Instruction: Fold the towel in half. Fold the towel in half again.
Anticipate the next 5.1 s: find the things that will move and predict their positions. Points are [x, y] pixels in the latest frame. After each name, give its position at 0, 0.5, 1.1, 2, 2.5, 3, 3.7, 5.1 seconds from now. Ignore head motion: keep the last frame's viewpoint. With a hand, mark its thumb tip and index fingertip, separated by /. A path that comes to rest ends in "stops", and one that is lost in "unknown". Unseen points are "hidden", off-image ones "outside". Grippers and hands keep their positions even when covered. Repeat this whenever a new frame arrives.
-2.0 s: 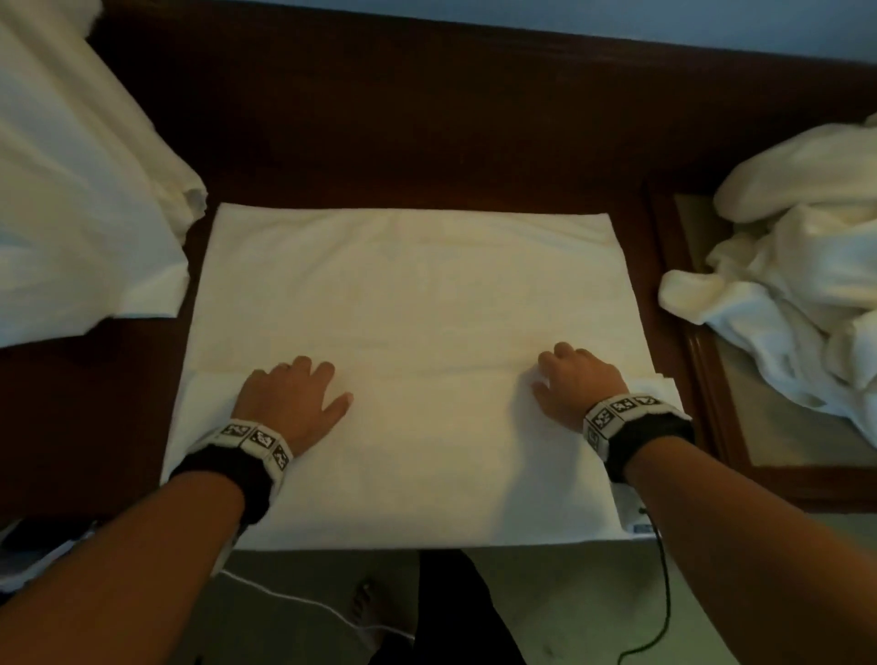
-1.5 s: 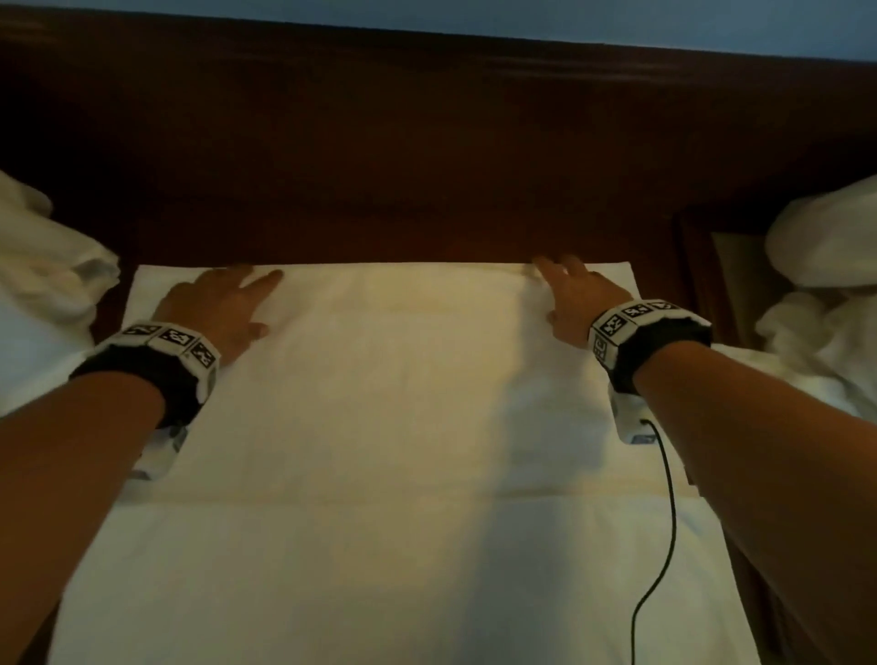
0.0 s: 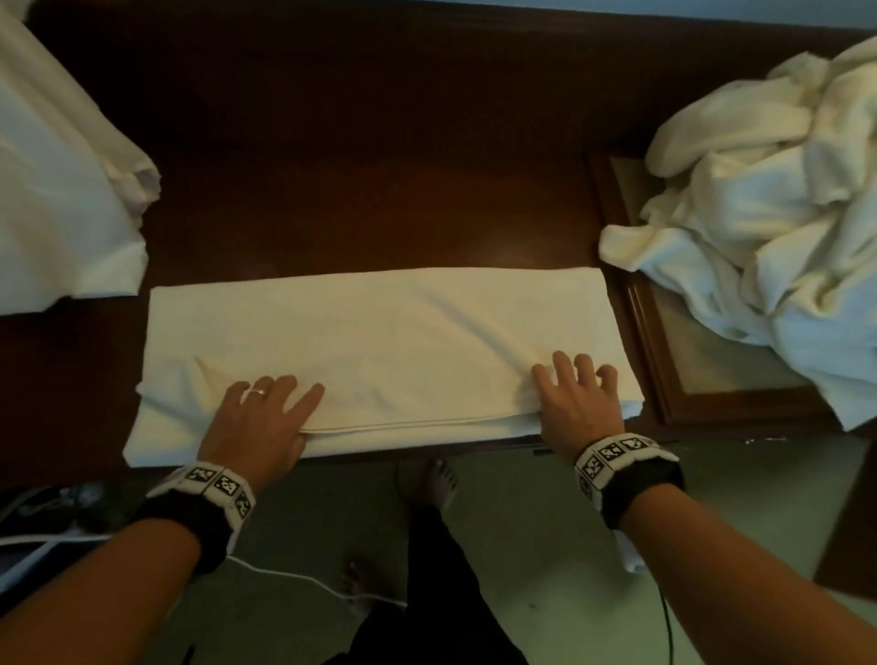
white hotel towel with gold lettering: [384, 359] [386, 297] [386, 301] [370, 319] [355, 332] [365, 322] [491, 243] [476, 283]
left hand: [277, 466]/[293, 407] [320, 348]/[337, 315] [321, 383]/[335, 352] [333, 373]/[303, 326] [360, 362]/[334, 315] [412, 363]/[379, 301] [449, 322]/[425, 310] [390, 368]/[403, 348]
right hand: [560, 417]/[549, 387] [535, 339]/[515, 291] [441, 357]/[424, 319] [536, 366]/[513, 326] [569, 349]/[579, 333] [555, 341]/[577, 334] [596, 125]/[601, 101] [527, 397]/[524, 367]

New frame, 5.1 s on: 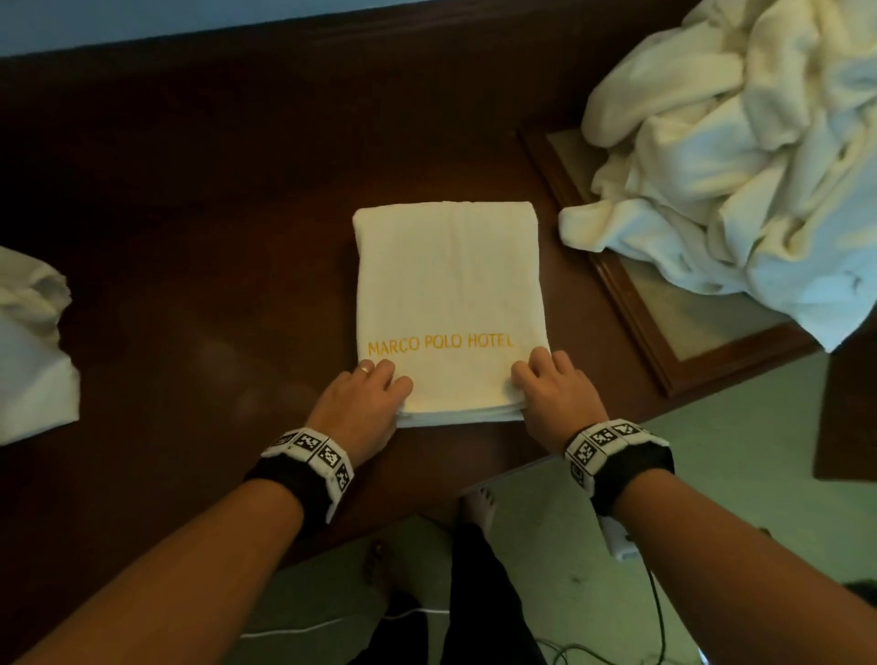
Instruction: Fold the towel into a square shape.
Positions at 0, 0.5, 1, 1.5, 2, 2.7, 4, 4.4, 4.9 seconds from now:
white hotel towel with gold lettering: [449, 310] [453, 331] [452, 329] [454, 317] [457, 312] [461, 327] outside outside outside
left hand: [384, 424]/[393, 400] [417, 376]/[397, 379] [374, 214]/[354, 235] [441, 257]/[419, 217] [451, 357]/[435, 308] [417, 343]/[385, 348] outside outside outside
right hand: [532, 413]/[521, 384] [521, 365]/[527, 365] [510, 208]/[527, 223] [489, 224]/[490, 204] [465, 338]/[469, 291] [506, 346]/[538, 341] outside outside outside

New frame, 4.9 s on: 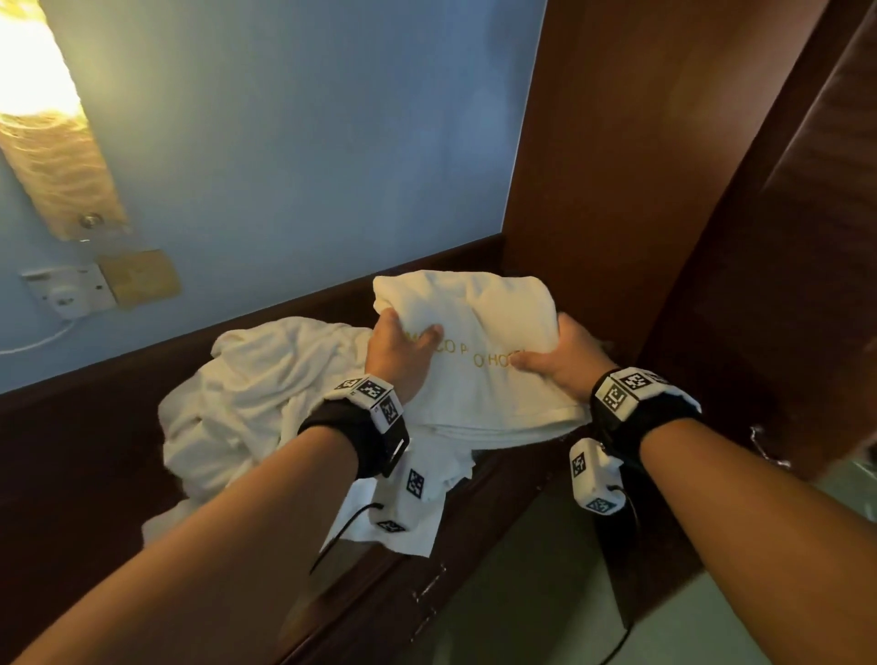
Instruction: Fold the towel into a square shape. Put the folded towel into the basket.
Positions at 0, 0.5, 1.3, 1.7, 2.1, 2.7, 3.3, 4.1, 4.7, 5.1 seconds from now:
white hotel towel with gold lettering: [476, 357] [485, 299] [498, 263] [497, 298] [508, 290] [492, 309] [494, 312] [509, 325] stops
white hotel towel with gold lettering: hidden hidden [332, 386] [332, 386] [332, 386] [332, 386] [332, 386] [356, 399] [367, 351] [386, 287]
left hand: [437, 321]/[414, 315] [461, 283]/[442, 283] [484, 295]/[466, 279] [488, 334]/[472, 327] [478, 303]/[452, 285] [467, 318]/[436, 303] [505, 349]/[472, 335] [343, 329]/[334, 324] [375, 243]/[383, 223] [373, 131]/[372, 144]
right hand: [510, 360]/[534, 330] [517, 312]/[534, 292] [510, 283]/[510, 269] [515, 315]/[510, 308] [507, 298]/[497, 281] [492, 319]/[468, 296] [525, 339]/[494, 309] [389, 333]/[401, 334] [400, 211]/[387, 213] [432, 171]/[428, 158]

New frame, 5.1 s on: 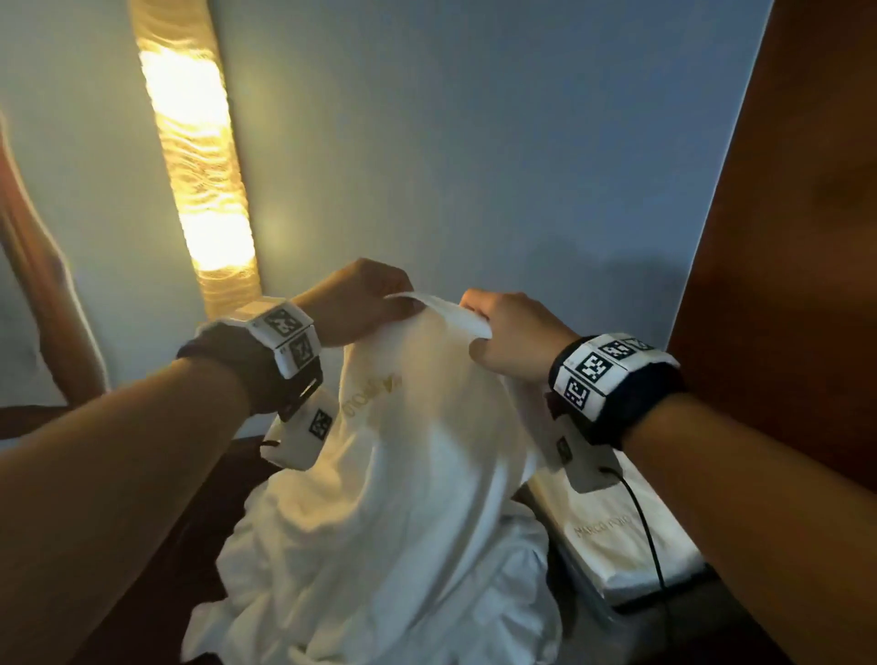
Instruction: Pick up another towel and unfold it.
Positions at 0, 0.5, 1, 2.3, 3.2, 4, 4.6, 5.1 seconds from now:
white hotel towel with gold lettering: [418, 459] [180, 476] outside [41, 574] outside outside outside outside
left hand: [416, 306]/[408, 320] outside outside outside outside unknown
right hand: [479, 348]/[473, 335] [265, 316]/[265, 318] outside outside outside outside outside outside

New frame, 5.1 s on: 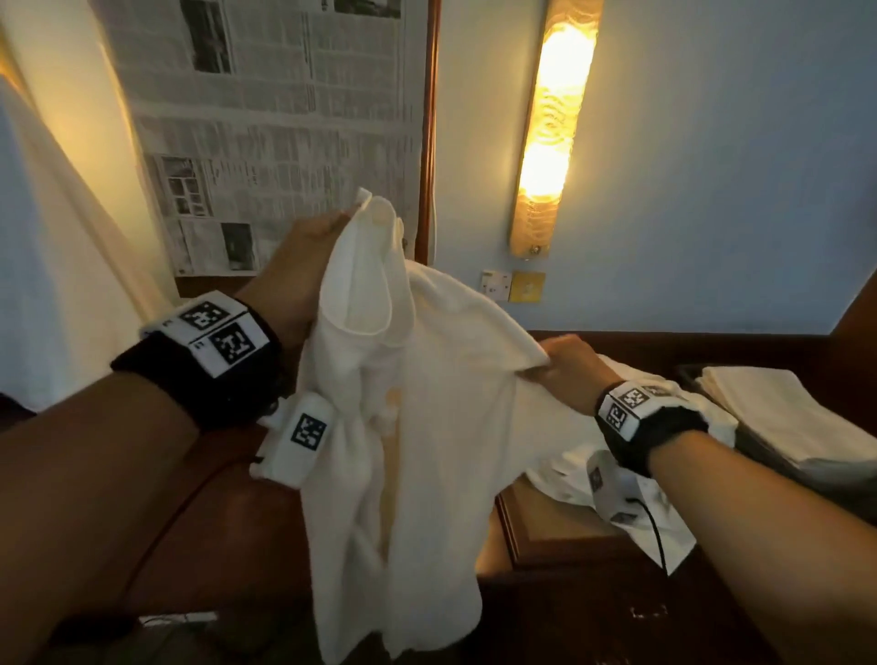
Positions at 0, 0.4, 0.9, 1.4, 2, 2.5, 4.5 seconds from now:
white hotel towel with gold lettering: [418, 432] [427, 472] [415, 438] [432, 304] [448, 148] [422, 200] [422, 461]
left hand: [383, 223]/[394, 251] [438, 278]/[452, 301] [412, 219]/[417, 258] outside outside outside [431, 226]/[427, 245]
right hand: [523, 371]/[522, 374] [449, 316]/[463, 323] [542, 323]/[533, 329] outside outside outside [564, 454]/[554, 457]

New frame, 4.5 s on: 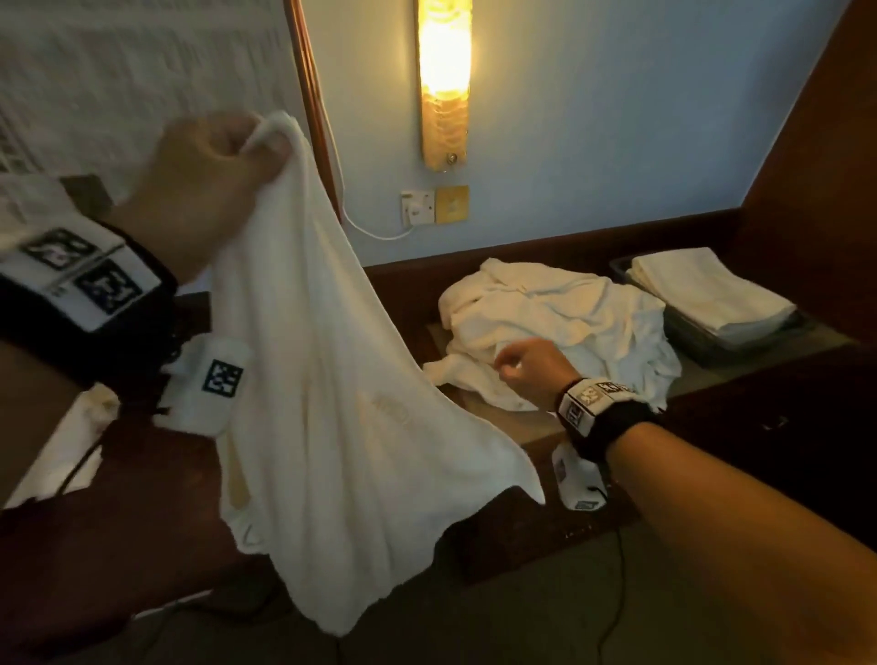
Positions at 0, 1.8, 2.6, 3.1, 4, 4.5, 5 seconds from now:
white hotel towel with gold lettering: [343, 411] [384, 436] [400, 346] [433, 273] [413, 296] [418, 310] [377, 409]
left hand: [285, 126]/[290, 154] [306, 146]/[312, 167] [343, 133]/[364, 150] [371, 114]/[384, 98] [327, 200]/[335, 226] [311, 263]/[306, 256] [340, 195]/[345, 213]
right hand: [503, 369]/[493, 374] [535, 395]/[534, 400] [382, 30]/[360, 35] outside outside outside [374, 248]/[359, 246]

